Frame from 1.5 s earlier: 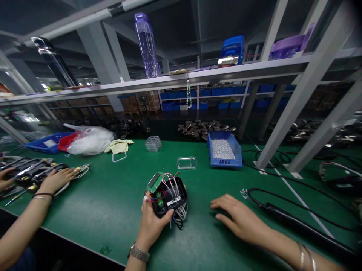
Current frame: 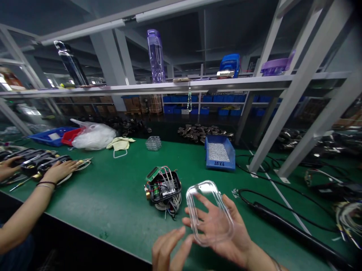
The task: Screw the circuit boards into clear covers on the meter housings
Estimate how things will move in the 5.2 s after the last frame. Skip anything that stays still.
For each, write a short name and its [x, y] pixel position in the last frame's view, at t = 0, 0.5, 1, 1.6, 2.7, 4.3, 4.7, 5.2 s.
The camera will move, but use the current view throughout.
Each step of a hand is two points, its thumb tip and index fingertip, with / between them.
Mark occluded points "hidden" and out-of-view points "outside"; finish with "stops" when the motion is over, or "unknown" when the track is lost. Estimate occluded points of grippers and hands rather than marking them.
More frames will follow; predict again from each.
clear plastic cover: [209, 213] [202, 226] [199, 235] stops
green circuit board: [153, 174] [153, 174] [153, 174] [169, 176] [180, 233] [185, 223] [187, 222] [187, 220]
black electric screwdriver: [294, 232] [294, 232] [294, 232] [294, 232] [294, 232] [312, 197] [265, 172] [256, 173]
right hand: [222, 195]/[195, 196] [213, 213]/[204, 216] [203, 225]/[204, 229] [204, 202]/[200, 204] [193, 246]/[192, 246] [297, 189]/[293, 189] [246, 172]/[249, 168] [240, 171]/[244, 169]

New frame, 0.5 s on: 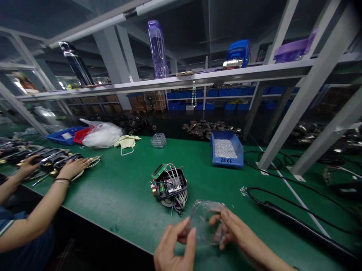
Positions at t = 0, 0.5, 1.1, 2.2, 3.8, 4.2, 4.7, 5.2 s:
clear plastic cover: [208, 223] [205, 231] stops
green circuit board: [158, 170] [158, 170] [174, 173] [186, 229] [191, 220] [193, 219] [193, 217] [195, 215]
black electric screwdriver: [305, 230] [305, 230] [305, 230] [305, 230] [331, 197] [278, 170] [267, 171] [258, 177]
left hand: [192, 232]/[190, 221] [148, 170]/[149, 173] [173, 183]/[167, 170] [182, 229]/[174, 218] [203, 236]/[200, 230] [204, 234]/[200, 230] [204, 226]/[200, 227] [202, 222]/[201, 220]
right hand: [219, 211]/[209, 213] [209, 221]/[210, 225] [210, 200]/[206, 201] [198, 243]/[197, 242] [313, 188]/[308, 187] [255, 169]/[259, 165] [249, 169]/[253, 166] [251, 171]/[250, 170]

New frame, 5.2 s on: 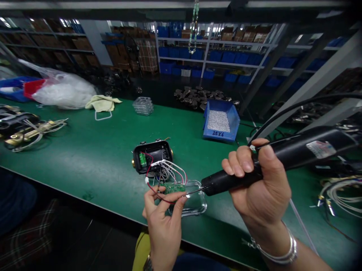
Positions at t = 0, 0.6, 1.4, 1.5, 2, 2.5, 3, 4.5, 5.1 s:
green circuit board: [176, 190] [177, 188] [194, 193] [197, 192] [198, 191] [199, 191] [198, 192] stops
black electric screwdriver: [277, 158] [280, 161] [313, 168] [312, 170] [293, 168] [282, 168] [276, 171] hidden [262, 153]
left hand: [183, 197]/[182, 194] [185, 198]/[185, 193] [191, 199]/[193, 199] [195, 198]/[197, 198] [195, 197]/[198, 198] [197, 197]/[199, 199] [197, 199]/[199, 201] [198, 200]/[200, 201] [196, 200]/[195, 190]
right hand: [264, 148]/[259, 147] [265, 154]/[256, 148] [329, 146]/[327, 145] [326, 149]/[324, 146] [292, 153]/[298, 148] [272, 157]/[276, 151] [263, 166]/[266, 156] unknown

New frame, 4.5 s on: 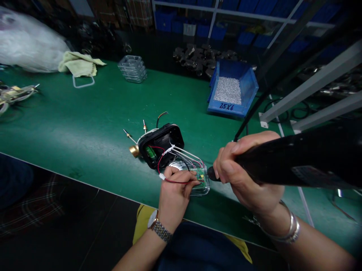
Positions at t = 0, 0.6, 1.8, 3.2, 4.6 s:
green circuit board: [195, 176] [197, 177] [194, 180] [194, 177] [187, 177]
black electric screwdriver: hidden [319, 126] hidden [237, 182] [181, 174]
left hand: [198, 180]/[200, 182] [195, 181]/[194, 171] [195, 210]/[200, 210] [181, 174]/[182, 169] [178, 172]/[179, 173]

